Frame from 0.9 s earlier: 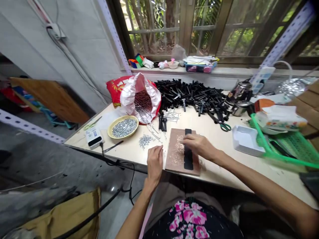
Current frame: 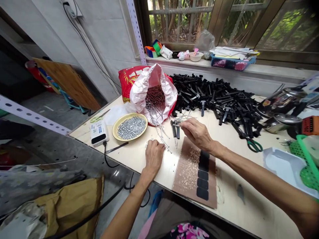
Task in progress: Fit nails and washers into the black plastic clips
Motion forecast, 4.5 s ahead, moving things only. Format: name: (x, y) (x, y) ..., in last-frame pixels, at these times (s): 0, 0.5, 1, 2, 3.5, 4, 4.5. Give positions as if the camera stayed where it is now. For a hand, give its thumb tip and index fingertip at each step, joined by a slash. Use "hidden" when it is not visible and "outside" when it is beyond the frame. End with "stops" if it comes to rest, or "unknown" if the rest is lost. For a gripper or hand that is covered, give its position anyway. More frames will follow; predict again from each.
black plastic clip with nail: (183, 125) (189, 152) (185, 153) (214, 159) (240, 165) stops
left hand: (164, 147)/(165, 147) (168, 144)/(167, 145) (175, 150)/(172, 148) (177, 152)/(175, 149) (192, 157)/(189, 149) stops
right hand: (184, 130)/(178, 127) (186, 151)/(178, 145) (185, 155)/(177, 150) (184, 154)/(185, 156) (215, 159)/(212, 161) unknown

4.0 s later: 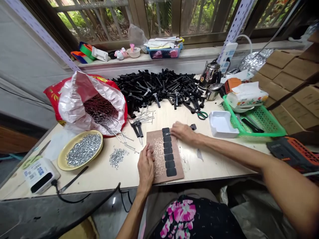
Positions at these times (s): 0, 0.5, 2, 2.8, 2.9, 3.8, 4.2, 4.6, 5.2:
black plastic clip with nail: (136, 129) (136, 129) (134, 129) (135, 129) (140, 130) (143, 153) (143, 154) (170, 151) (177, 149)
left hand: (150, 151)/(149, 144) (150, 151)/(150, 144) (118, 168)/(120, 164) (126, 158)/(128, 158) (125, 159)/(127, 159) (116, 158)/(119, 158) (117, 159)/(120, 155) (123, 158)/(125, 155) (136, 154)/(138, 154)

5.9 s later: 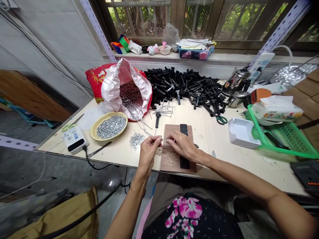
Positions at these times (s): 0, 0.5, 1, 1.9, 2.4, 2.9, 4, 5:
black plastic clip with nail: (195, 146) (177, 140) (185, 135) (208, 136) (222, 141) (222, 140) (218, 142) (218, 142)
left hand: (163, 138)/(162, 138) (164, 137)/(163, 136) (169, 140)/(168, 141) (186, 134)/(187, 135) (188, 133)/(186, 134) (184, 134)/(184, 133) (183, 136)/(183, 136) (184, 136)/(183, 136)
right hand: (169, 140)/(169, 141) (171, 138)/(171, 140) (179, 132)/(179, 135) (201, 134)/(197, 133) (195, 135)/(189, 134) (192, 135)/(191, 139) (189, 137)/(187, 137) (191, 139)/(189, 139)

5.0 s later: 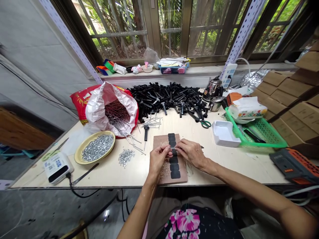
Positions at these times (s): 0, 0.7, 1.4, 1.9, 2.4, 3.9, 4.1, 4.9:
black plastic clip with nail: (201, 147) (201, 140) (197, 143) (200, 134) (202, 152) hidden hidden hidden
left hand: (170, 147)/(170, 146) (160, 147)/(159, 141) (163, 152)/(162, 144) (162, 151)/(162, 144) (162, 152)/(163, 145) (161, 153)/(163, 146) (161, 154)/(163, 147) (133, 158)/(134, 159)
right hand: (177, 148)/(176, 148) (179, 141)/(179, 141) (178, 145)/(181, 149) (179, 145)/(181, 148) (179, 158)/(181, 158) unknown

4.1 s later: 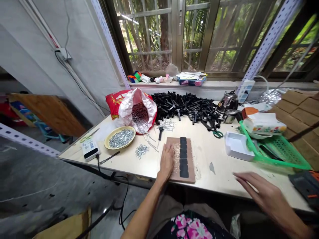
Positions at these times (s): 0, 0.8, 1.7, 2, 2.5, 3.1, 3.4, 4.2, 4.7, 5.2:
black plastic clip with nail: (160, 133) (160, 133) (165, 151) (165, 151) (188, 151) (192, 154) (193, 155) (211, 142) (208, 149) (203, 145)
left hand: (173, 152)/(175, 146) (148, 151)/(149, 152) (151, 146)/(151, 148) (152, 147)/(151, 147) (159, 148)/(159, 148) (163, 149)/(162, 149) (163, 149)/(162, 149) (173, 150)/(173, 146) (189, 147)/(191, 146) (189, 144)/(189, 145)

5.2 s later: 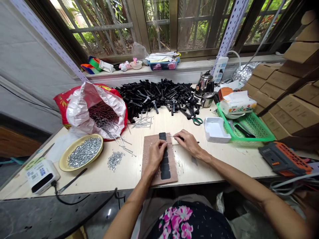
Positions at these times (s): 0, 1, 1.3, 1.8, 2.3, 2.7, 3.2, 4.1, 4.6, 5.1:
black plastic clip with nail: (182, 139) (194, 151) (192, 154) (187, 157) (184, 155) (183, 152) (170, 148) (190, 139) (189, 149) hidden
left hand: (167, 143)/(167, 144) (159, 147)/(158, 146) (158, 148)/(158, 146) (153, 151)/(154, 151) (151, 149)/(151, 149) (148, 148)/(149, 148) (144, 147)/(149, 147) (148, 150)/(148, 148) stops
right hand: (176, 138)/(173, 138) (168, 149)/(165, 149) (167, 150)/(164, 151) (162, 155)/(160, 154) (158, 150)/(158, 152) (159, 150)/(159, 151) (165, 148)/(164, 147) (172, 149)/(173, 151) (172, 154)/(173, 157) (207, 179)/(211, 184)

